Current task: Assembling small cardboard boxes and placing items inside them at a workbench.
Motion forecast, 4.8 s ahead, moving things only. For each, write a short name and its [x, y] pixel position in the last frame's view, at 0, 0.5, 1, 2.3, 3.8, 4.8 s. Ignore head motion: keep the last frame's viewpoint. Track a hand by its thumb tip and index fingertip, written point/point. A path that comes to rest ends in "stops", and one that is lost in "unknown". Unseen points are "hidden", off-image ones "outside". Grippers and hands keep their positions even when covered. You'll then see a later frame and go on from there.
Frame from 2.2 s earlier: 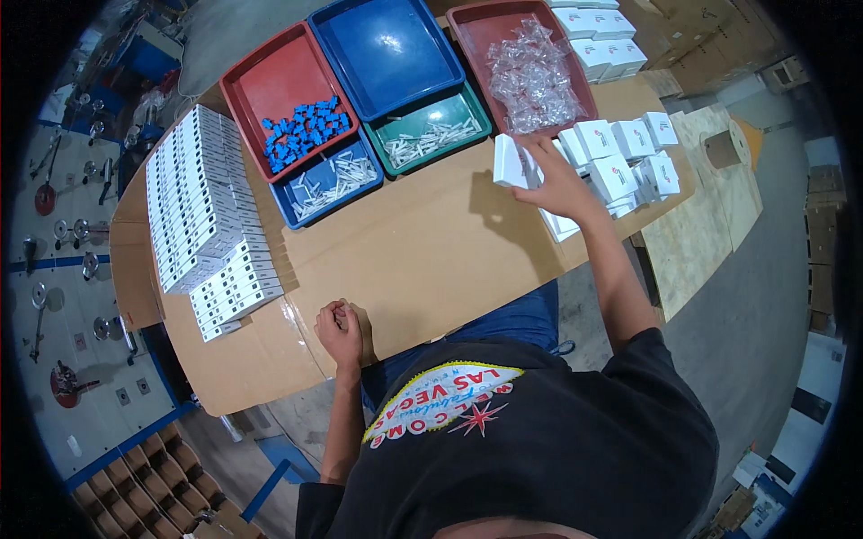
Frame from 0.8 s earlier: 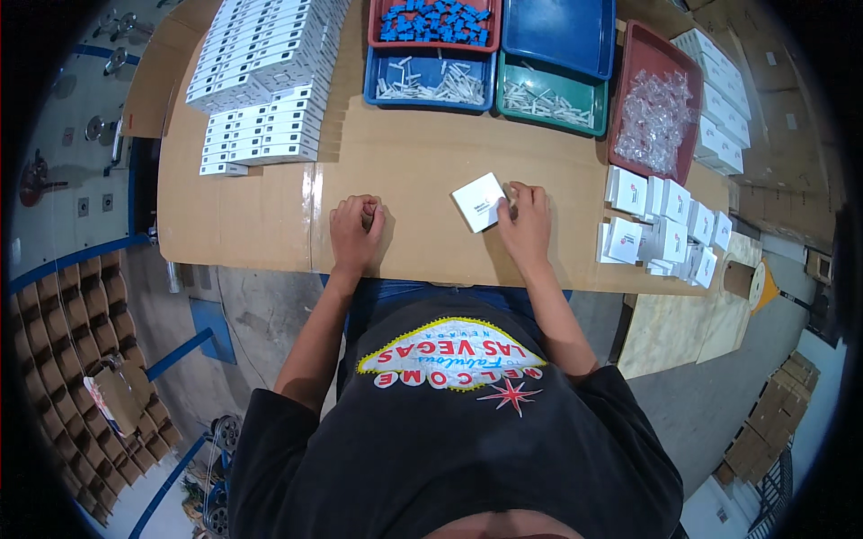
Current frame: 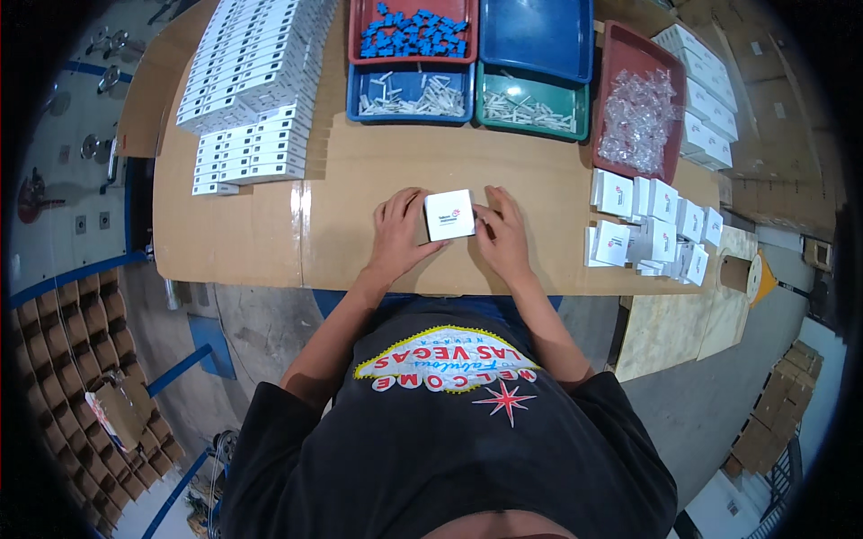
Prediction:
white square box base: [449, 216] [443, 213] [442, 218] [446, 211] [445, 224] [425, 234]
white square box lid with logo: [449, 214] [443, 214] [442, 218] [446, 210] [454, 222] [433, 229]
left hand: [444, 243]/[428, 195] [437, 242]/[423, 194] [438, 244]/[418, 196] [443, 239]/[421, 192] [463, 265]/[437, 193] [430, 288]/[421, 182]
right hand: [481, 222]/[477, 207] [479, 222]/[488, 194] [478, 221]/[483, 206] [481, 218]/[484, 208] [465, 226]/[463, 193] [431, 201]/[416, 173]

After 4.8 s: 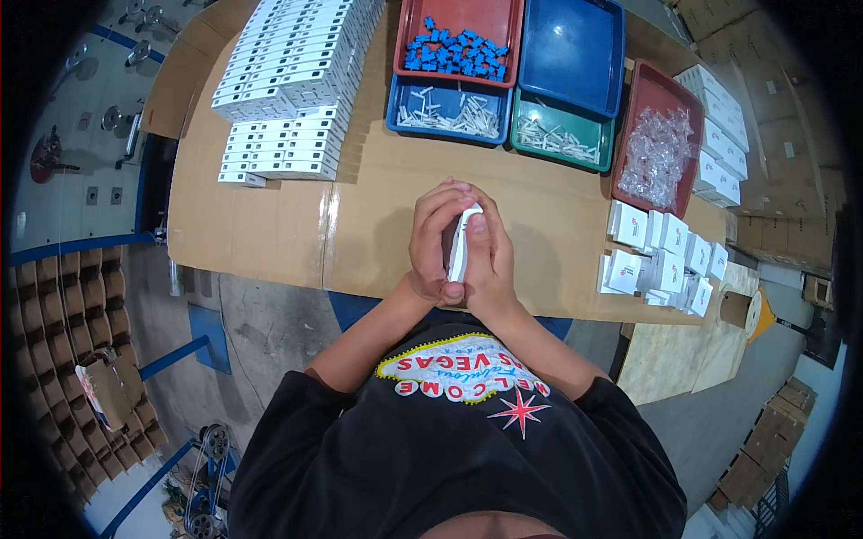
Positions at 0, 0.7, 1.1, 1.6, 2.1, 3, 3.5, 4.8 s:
white square box base: [460, 247] [458, 261] [426, 215] [456, 216] [470, 234] [478, 236] [473, 242] [472, 254]
white square box lid with logo: [468, 243] [467, 257] [431, 211] [461, 211] [478, 228] [486, 227] [481, 233] [486, 257]
left hand: [466, 298]/[463, 197] [468, 306]/[463, 217] [380, 172]/[436, 165] [401, 186]/[465, 205] [453, 222]/[483, 233] [474, 242]/[488, 226] [468, 244]/[488, 235] [476, 246]/[484, 228]
right hand: [472, 215]/[457, 188] [483, 229]/[455, 196] [465, 255]/[473, 173] [470, 263]/[462, 217] [460, 260]/[467, 200] [476, 260]/[470, 224] [476, 261]/[466, 229] [457, 307]/[461, 226]

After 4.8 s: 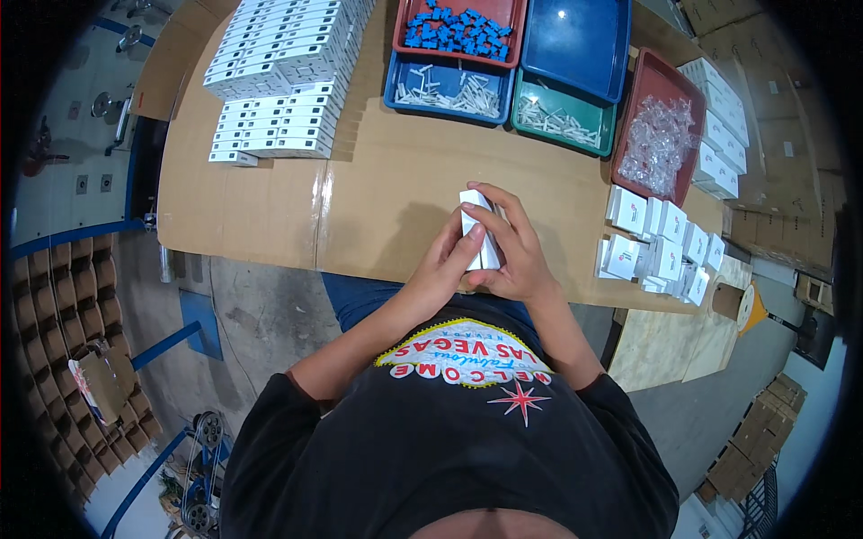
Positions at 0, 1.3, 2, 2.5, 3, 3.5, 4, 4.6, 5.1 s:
white square box base: [473, 233] [475, 225] [475, 223] [455, 214] [473, 222] [450, 206] [455, 203] [459, 195] [459, 195]
white square box lid with logo: [488, 237] [492, 219] [491, 218] [478, 222] [522, 194] [518, 223] [514, 215] [522, 212] [522, 212]
left hand: [477, 225]/[484, 208] [489, 258]/[467, 181] [484, 256]/[456, 186] [445, 202]/[478, 203] [459, 210]/[476, 202] [449, 238]/[425, 190] [454, 232]/[429, 180] [454, 232]/[423, 178] [449, 226]/[421, 177]
right hand: [458, 287]/[463, 204] [484, 237]/[476, 184] [484, 236]/[473, 189] [462, 253]/[468, 193] [532, 191]/[515, 183] [523, 228]/[523, 194] [508, 240]/[514, 201] [580, 197]/[584, 184] [642, 175]/[646, 173]

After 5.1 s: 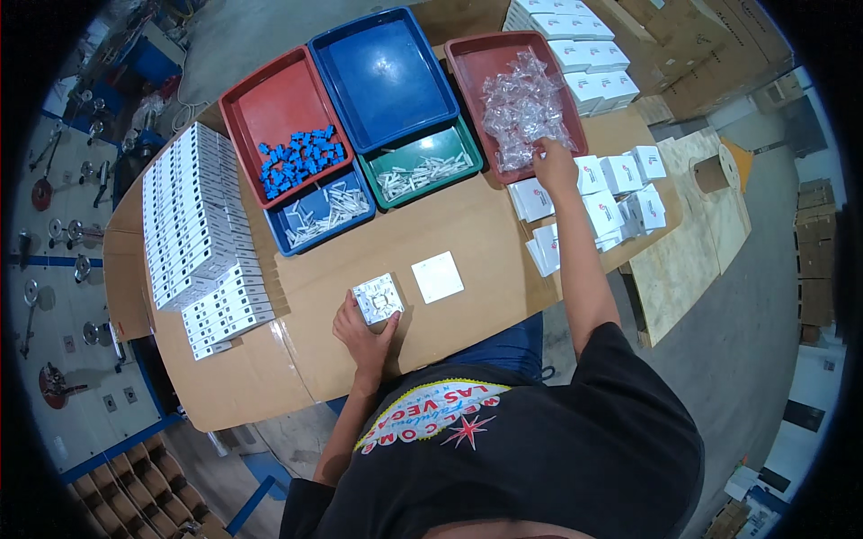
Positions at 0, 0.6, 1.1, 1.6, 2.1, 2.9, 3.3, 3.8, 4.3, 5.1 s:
small clear plastic bag: hidden [543, 134] [542, 172] [423, 284] [410, 301] [406, 299] [388, 312] [395, 311] [382, 311] [392, 311]
left hand: [396, 315]/[349, 292] [394, 315]/[350, 293] [390, 313]/[367, 295] [410, 293]/[411, 290] [403, 306]/[395, 299] [405, 311]/[400, 307] [386, 308]/[382, 309] [393, 308]/[388, 303] [396, 314]/[376, 295] [404, 319]/[389, 293]
right hand: [535, 152]/[538, 146] [535, 142]/[538, 133] [527, 171]/[529, 167] [436, 273]/[431, 269] [422, 292]/[416, 290] [413, 297]/[412, 298] [411, 313]/[405, 305] [407, 321]/[399, 311] [402, 321]/[389, 307] [402, 317]/[398, 315]

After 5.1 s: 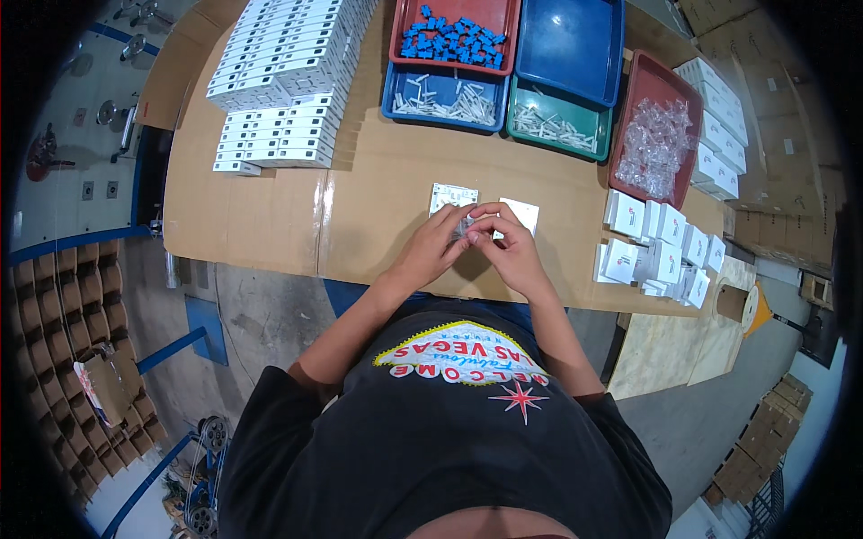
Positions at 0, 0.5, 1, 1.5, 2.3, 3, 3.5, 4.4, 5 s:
small clear plastic bag: [464, 226] [455, 228] [448, 217] [410, 208] [414, 205] [419, 206] [411, 207] [415, 206] [420, 205]
small white plastic plug: hidden hidden hidden hidden [445, 178] [424, 192] hidden hidden hidden
small white plastic plug: hidden hidden hidden hidden hidden hidden hidden [556, 138] [435, 195]
left hand: [468, 240]/[471, 208] [465, 240]/[464, 208] [453, 225]/[446, 202] [421, 212]/[411, 193] [425, 211]/[414, 187] [429, 214]/[416, 190] [420, 210]/[411, 192] [424, 211]/[413, 191] [428, 212]/[416, 191]
right hand: [472, 237]/[470, 233] [470, 238]/[468, 230] [479, 210]/[478, 202] [487, 95]/[482, 87] [455, 180]/[454, 171] [428, 194]/[428, 186] [525, 138]/[525, 134] [541, 138]/[543, 135] [436, 196]/[435, 191]

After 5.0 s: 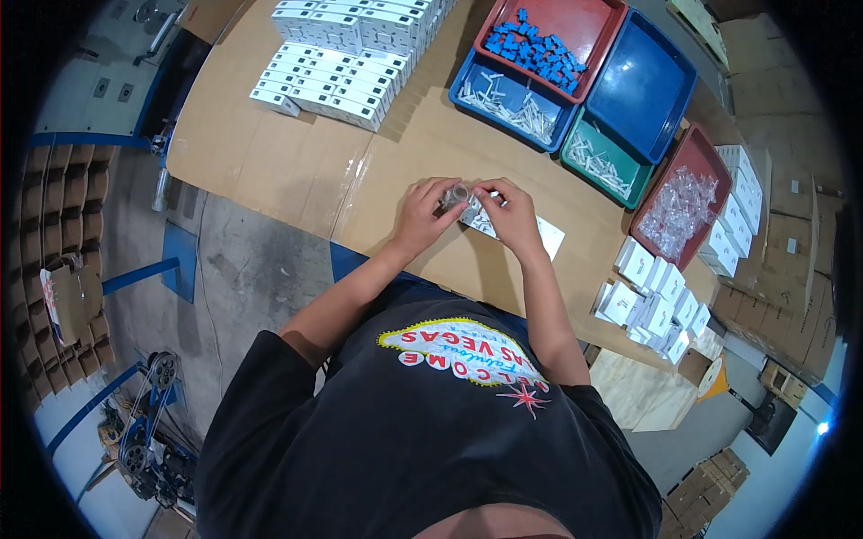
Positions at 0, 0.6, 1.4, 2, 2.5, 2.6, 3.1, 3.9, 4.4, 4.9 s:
small clear plastic bag: [456, 197] [450, 198] [454, 199] [453, 197] [452, 197] [451, 207] [443, 199] [434, 188] [444, 189] [446, 192]
small white plastic plug: hidden hidden [524, 109] [493, 174] [508, 182] hidden hidden hidden hidden hidden
small white plastic plug: hidden hidden hidden hidden hidden hidden hidden [597, 159] [596, 169] [466, 184]
left hand: [461, 206]/[456, 182] [460, 207]/[454, 183] [460, 208]/[454, 185] [462, 208]/[457, 183] [461, 209]/[456, 185] [461, 213]/[457, 188] [452, 204]/[446, 180] [441, 192]/[436, 174] [453, 195]/[443, 173] [456, 201]/[448, 176]
right hand: [475, 193]/[474, 188] [535, 148]/[535, 140] [520, 108]/[523, 106] [497, 173]/[497, 171] [505, 183]/[504, 184] [518, 186]/[516, 186] [563, 189]/[558, 189] [600, 162]/[599, 160] [582, 162]/[584, 158] [470, 184]/[469, 182]

